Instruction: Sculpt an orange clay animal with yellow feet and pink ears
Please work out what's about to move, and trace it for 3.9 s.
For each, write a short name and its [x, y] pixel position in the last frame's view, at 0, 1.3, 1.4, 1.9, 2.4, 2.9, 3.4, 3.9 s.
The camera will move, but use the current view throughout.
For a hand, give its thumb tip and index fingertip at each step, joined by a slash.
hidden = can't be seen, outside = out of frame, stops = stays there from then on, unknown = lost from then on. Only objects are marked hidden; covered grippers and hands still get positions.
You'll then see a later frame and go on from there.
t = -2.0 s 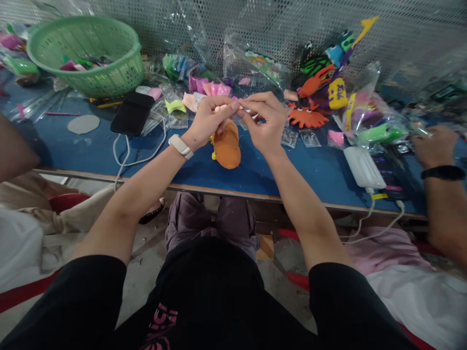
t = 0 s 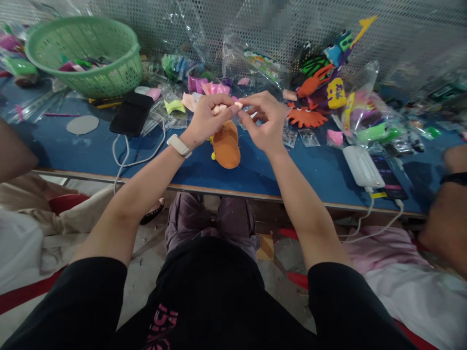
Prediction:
small pink clay ear: [239, 105] [241, 111] [237, 113] [228, 107] [222, 103] [221, 113] [224, 116] [226, 116]
pale pink clay lump: [218, 109] [212, 115] [211, 116] stops
left hand: [243, 103]/[233, 113] [215, 124]/[224, 118] [214, 124]/[224, 118] [210, 117]/[217, 118] stops
right hand: [237, 112]/[235, 104] [240, 107]/[239, 100] [233, 109]/[234, 105] [222, 109]/[228, 106] [218, 111]/[225, 106] [222, 114]/[226, 114] [216, 121]/[226, 117] [217, 122]/[225, 116]

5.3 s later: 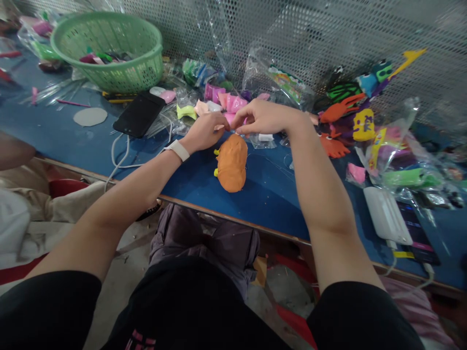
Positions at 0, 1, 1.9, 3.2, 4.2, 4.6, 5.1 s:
small pink clay ear: [239, 133] [239, 133] [238, 132] [238, 132] [238, 132] [240, 132] [221, 131]
pale pink clay lump: [218, 127] [218, 127] hidden hidden [218, 124] [210, 141] [199, 164]
left hand: [221, 128]/[228, 133] [221, 128]/[228, 132] [222, 106]/[229, 89] [207, 83]/[214, 98] [222, 128]/[227, 129] [211, 170]/[215, 162] [214, 175]/[207, 172]
right hand: [231, 139]/[231, 134] [231, 137]/[229, 130] [214, 122]/[214, 106] [259, 52]/[252, 49] [254, 105]/[246, 116] [246, 186]/[245, 170] [240, 177]/[242, 170]

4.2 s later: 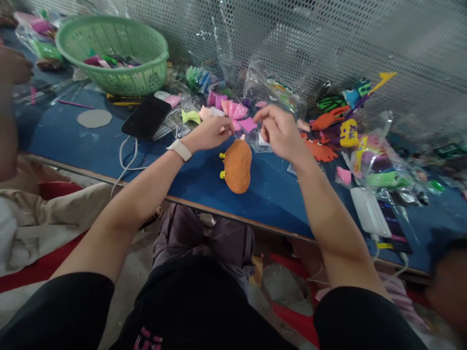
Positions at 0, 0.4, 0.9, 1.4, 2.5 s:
orange clay animal with yellow feet: [237, 166] [239, 166] [233, 164] [248, 154] [243, 161]
small pink clay ear: [242, 137] [244, 137] [226, 136] [233, 133] [223, 137]
pale pink clay lump: [223, 129] [216, 145] [206, 166] [216, 160] hidden
left hand: [227, 133]/[231, 134] [217, 173]/[220, 165] [220, 178]/[213, 174] [232, 170]/[227, 166] [210, 141]/[226, 128]
right hand: [261, 114]/[251, 123] [250, 187]/[248, 173] [243, 179]/[246, 173] [250, 172]/[254, 167] [254, 171]/[252, 164]

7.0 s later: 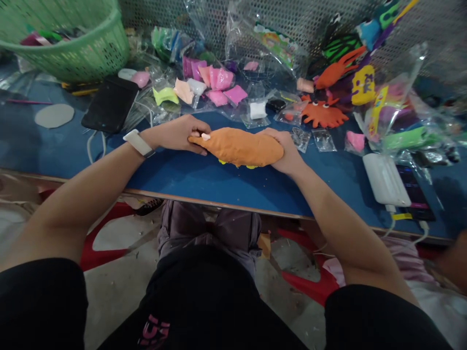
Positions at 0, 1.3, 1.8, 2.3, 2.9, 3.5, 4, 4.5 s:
pale pink clay lump: hidden [184, 128] [196, 146] [207, 163] [205, 167] stops
left hand: [207, 156]/[206, 144] [203, 140]/[197, 133] [225, 164]/[218, 164] [223, 161]/[222, 161] [219, 163]/[225, 164] [217, 162]/[223, 165] [215, 166]/[224, 166] [213, 167]/[220, 167]
right hand: [247, 152]/[248, 145] [258, 159]/[255, 144] [256, 160]/[253, 142] [254, 160]/[251, 142] [259, 155]/[256, 148] [258, 156]/[253, 149] unknown

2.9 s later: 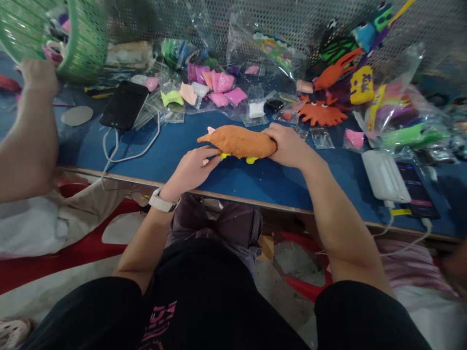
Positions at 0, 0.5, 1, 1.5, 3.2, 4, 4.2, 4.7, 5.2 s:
small pink clay ear: [211, 130] [210, 133] [209, 135] [208, 138] [207, 138] [206, 139] [206, 138] [207, 142] [208, 139]
pale pink clay lump: [206, 161] [205, 161] [205, 161] [204, 164] hidden hidden hidden [194, 163] [193, 153]
left hand: [219, 157]/[225, 159] [217, 157]/[223, 160] [216, 160]/[223, 161] [213, 161]/[220, 162] [223, 158]/[228, 154] [225, 158]/[229, 163] [224, 158]/[229, 163] [207, 153]/[210, 150] [205, 154]/[204, 139]

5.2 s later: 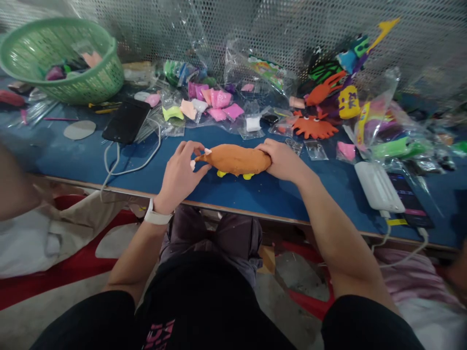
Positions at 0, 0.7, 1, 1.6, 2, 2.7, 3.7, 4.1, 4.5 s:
left hand: [204, 166]/[203, 152] [201, 160]/[203, 153] [200, 160]/[203, 154] [200, 160]/[201, 155] [201, 161]/[202, 156] [221, 177]/[215, 178] [220, 176]/[216, 183] [208, 173]/[206, 181] [163, 139]/[166, 153]
right hand: [263, 162]/[252, 159] [267, 163]/[261, 157] [265, 157]/[261, 157] [265, 155]/[259, 157] [274, 137]/[283, 153] [258, 145]/[255, 153] [248, 171]/[250, 157] [249, 170]/[249, 154] [269, 136]/[263, 143]

